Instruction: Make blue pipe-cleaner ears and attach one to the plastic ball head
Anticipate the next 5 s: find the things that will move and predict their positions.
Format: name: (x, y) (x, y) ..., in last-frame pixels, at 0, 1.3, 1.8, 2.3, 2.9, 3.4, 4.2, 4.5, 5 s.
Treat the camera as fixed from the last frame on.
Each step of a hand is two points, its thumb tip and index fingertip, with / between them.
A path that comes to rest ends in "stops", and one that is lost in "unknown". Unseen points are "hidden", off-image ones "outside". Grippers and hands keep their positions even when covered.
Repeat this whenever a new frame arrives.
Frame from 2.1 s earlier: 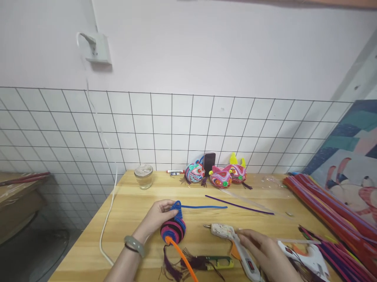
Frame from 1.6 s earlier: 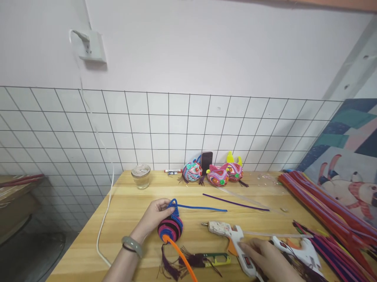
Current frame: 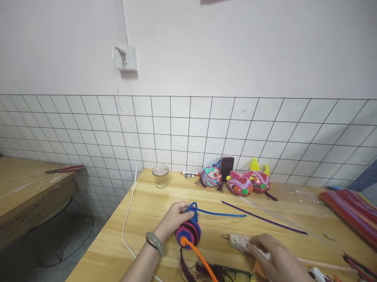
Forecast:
plastic ball head wrapped in pipe cleaners with a blue ear: (188, 230) (190, 232) (191, 231) (193, 232) (197, 238) (201, 243) (210, 245) (216, 245) (216, 257)
left hand: (196, 214)/(196, 212) (199, 214)/(198, 213) (200, 214)/(198, 213) (201, 213)/(200, 214) (199, 215)/(201, 219) (198, 221)/(202, 223) (207, 238)/(207, 220) (219, 258)/(205, 226) (215, 237)/(212, 221)

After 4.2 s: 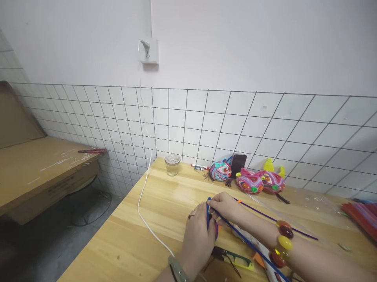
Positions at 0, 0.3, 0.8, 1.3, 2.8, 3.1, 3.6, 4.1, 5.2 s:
plastic ball head wrapped in pipe cleaners with a blue ear: (213, 226) (219, 227) (218, 236) (208, 227) (206, 224) (205, 223) (205, 224) (205, 222) (204, 220)
left hand: (211, 219)/(213, 206) (221, 238)/(210, 211) (219, 220)/(218, 208) (209, 213)/(210, 205) (207, 205)/(208, 209) (207, 203)/(208, 207) (210, 205)/(209, 209) (211, 205)/(212, 208) (208, 203)/(207, 205)
right hand: (207, 203)/(211, 212) (210, 211)/(216, 217) (220, 215)/(219, 223) (210, 209)/(209, 214) (208, 207)/(211, 214) (209, 205)/(213, 215) (209, 206)/(212, 214) (212, 206)/(213, 215) (209, 203)/(210, 209)

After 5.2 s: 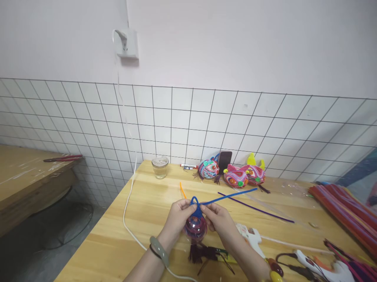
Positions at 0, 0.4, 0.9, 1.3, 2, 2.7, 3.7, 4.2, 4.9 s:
left hand: (199, 206)/(198, 207) (200, 205)/(199, 205) (200, 205)/(198, 205) (200, 205)/(198, 206) (199, 205)/(198, 206) (202, 208)/(200, 215) (197, 201)/(198, 213) (197, 201)/(197, 209) (196, 201)/(197, 208)

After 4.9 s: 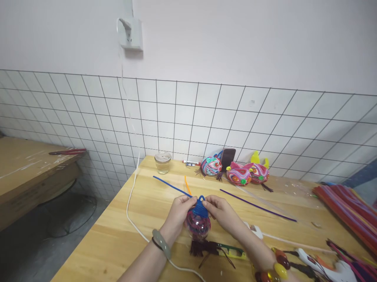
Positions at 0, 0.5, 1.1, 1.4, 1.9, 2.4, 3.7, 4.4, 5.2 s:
left hand: (199, 197)/(200, 204) (199, 196)/(200, 203) (198, 196)/(195, 203) (199, 197)/(194, 200) (199, 197)/(203, 205) (202, 205)/(203, 198) (201, 199)/(201, 200) (204, 201)/(203, 201) (203, 202)/(203, 201)
right hand: (201, 202)/(206, 210) (200, 202)/(203, 210) (200, 203)/(202, 209) (200, 202)/(201, 209) (200, 202)/(199, 206) (201, 203)/(199, 204) (201, 200)/(200, 204) (210, 200)/(207, 206) (206, 204)/(201, 204)

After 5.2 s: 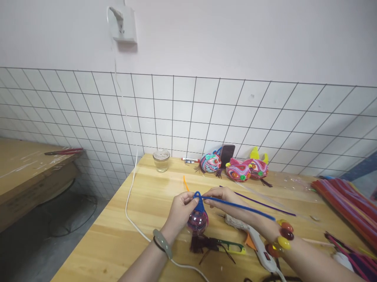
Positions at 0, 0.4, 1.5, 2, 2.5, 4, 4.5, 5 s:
left hand: (202, 199)/(202, 198) (202, 199)/(202, 198) (202, 200)/(202, 200) (205, 201)/(205, 201) (207, 203)/(208, 204) (204, 199)/(205, 202) (203, 198)/(203, 200) (198, 195)/(199, 202)
right hand: (205, 202)/(200, 202) (206, 201)/(199, 203) (218, 199)/(214, 202) (206, 203)/(202, 202) (207, 207)/(210, 206) (205, 203)/(204, 204) stops

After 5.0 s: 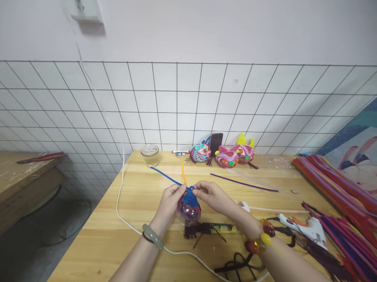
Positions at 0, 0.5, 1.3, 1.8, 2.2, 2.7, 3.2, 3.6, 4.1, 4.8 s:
left hand: (187, 186)/(188, 192) (187, 186)/(184, 189) (193, 194)/(194, 185) (193, 195)/(192, 186) (192, 192)/(193, 190) (190, 189)/(192, 190) (191, 190)/(192, 189) (192, 190)/(193, 188) (193, 190)/(194, 191) (193, 192)/(193, 192)

